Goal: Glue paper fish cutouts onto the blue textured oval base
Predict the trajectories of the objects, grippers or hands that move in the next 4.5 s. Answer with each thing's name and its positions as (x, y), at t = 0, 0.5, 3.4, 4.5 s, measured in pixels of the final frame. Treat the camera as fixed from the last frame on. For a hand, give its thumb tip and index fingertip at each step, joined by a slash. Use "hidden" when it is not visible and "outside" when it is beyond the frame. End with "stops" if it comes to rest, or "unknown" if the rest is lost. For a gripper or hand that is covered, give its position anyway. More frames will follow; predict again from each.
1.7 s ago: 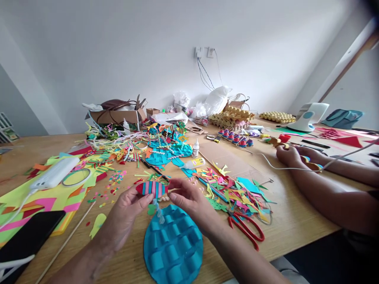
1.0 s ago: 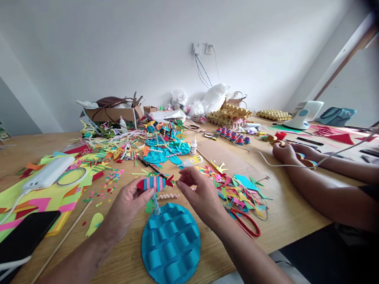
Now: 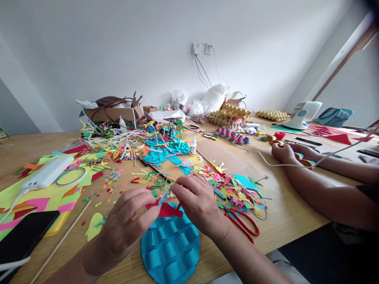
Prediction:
red and blue striped paper fish: (166, 210) (163, 213) (162, 199) (166, 199)
left hand: (148, 211)/(159, 213) (148, 212)/(156, 217) (155, 219)/(163, 216) (153, 217)/(169, 216)
right hand: (177, 190)/(171, 192) (169, 196)/(165, 198) (165, 211)/(162, 209) (170, 210)/(166, 213)

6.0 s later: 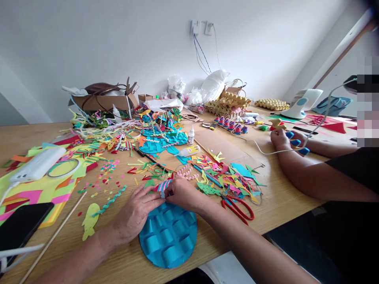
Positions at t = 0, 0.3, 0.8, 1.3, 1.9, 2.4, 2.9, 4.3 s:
left hand: (151, 204)/(166, 201) (152, 203)/(167, 202) (149, 204)/(166, 202) (149, 205)/(166, 203) (150, 205)/(166, 204) (146, 205)/(162, 206) (138, 197)/(152, 198) (123, 186)/(127, 172)
right hand: (168, 198)/(164, 200) (169, 198)/(165, 201) (167, 197)/(164, 200) (167, 198)/(165, 201) (171, 197)/(167, 198) (170, 197)/(165, 196) (180, 198)/(177, 200) (204, 157)/(197, 153)

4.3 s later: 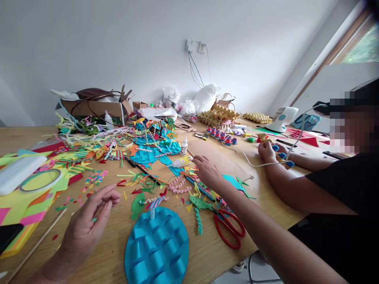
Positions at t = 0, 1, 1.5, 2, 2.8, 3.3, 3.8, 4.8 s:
green dotted paper fish with spiral stem: (200, 203) (200, 203) (200, 203) (200, 203) (188, 209) (173, 217) (147, 227) (184, 185)
left hand: (110, 203)/(116, 187) (118, 208)/(126, 193) (119, 205)/(125, 191) (114, 204)/(119, 189) (145, 263)/(157, 262) (175, 240)/(177, 224) (154, 244)/(154, 233) (150, 236)/(151, 236)
right hand: (197, 169)/(190, 164) (186, 161)/(180, 158) (182, 164)/(182, 159) (195, 184)/(189, 182) (207, 201)/(200, 201) (186, 236)/(173, 236) (197, 255)/(190, 253) (154, 221)/(158, 220)

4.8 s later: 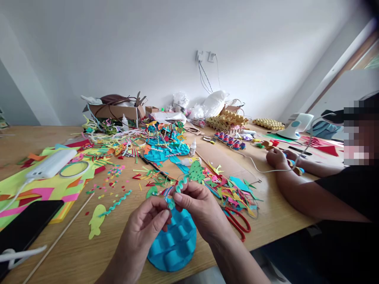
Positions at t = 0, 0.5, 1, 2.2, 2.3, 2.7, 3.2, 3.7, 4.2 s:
green dotted paper fish with spiral stem: (196, 173) (190, 187) (187, 205) (182, 199) (177, 200) (172, 203) (174, 196) (153, 192) (145, 194)
left hand: (169, 209)/(169, 212) (169, 208)/(173, 217) (171, 212)/(172, 218) (172, 222)/(164, 233) (171, 223)/(164, 233) (168, 222)/(164, 233) (160, 218)/(158, 218) (158, 206)/(156, 208) (154, 202)/(151, 198)
right hand: (174, 195)/(176, 198) (168, 203)/(171, 208) (171, 211)/(167, 215) (168, 217)/(166, 224) (168, 218)/(166, 224) (163, 219)/(165, 226) (167, 213)/(168, 214) (156, 219)/(156, 210) (156, 223)/(155, 226)

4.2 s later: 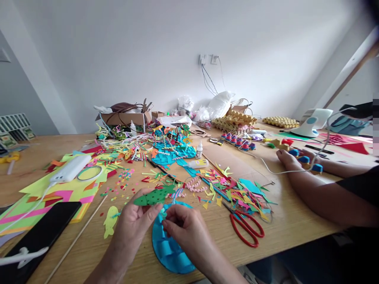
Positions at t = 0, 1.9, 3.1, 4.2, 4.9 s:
green dotted paper fish with spiral stem: (154, 196) hidden (129, 220) (128, 227) (132, 226)
glue bottle with yellow label: (198, 163) (204, 154) (204, 207) (170, 201) (166, 204)
right hand: (165, 224)/(164, 227) (207, 162)/(205, 153) (210, 219)/(214, 200) (165, 213)/(173, 202) (160, 212)/(170, 205)

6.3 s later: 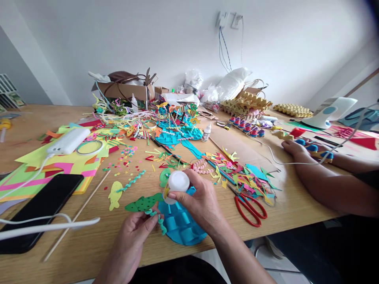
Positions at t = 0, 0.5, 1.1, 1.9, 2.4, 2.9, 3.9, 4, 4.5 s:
glue bottle with yellow label: (175, 185) (174, 185) (172, 187) (174, 186) (174, 187) (187, 182) (223, 177) (222, 177) (217, 177)
left hand: (161, 214)/(161, 212) (161, 214)/(161, 211) (160, 214)/(160, 211) (161, 213)/(160, 212) (160, 214)/(160, 211) (161, 213)/(161, 211) (160, 215)/(154, 211) stops
right hand: (168, 188)/(179, 188) (168, 189)/(177, 188) (164, 191)/(177, 190) (169, 190)/(179, 189) (168, 190)/(177, 189) (183, 184)/(190, 178) (227, 176)/(229, 170) (224, 178)/(226, 172) (212, 179)/(219, 177)

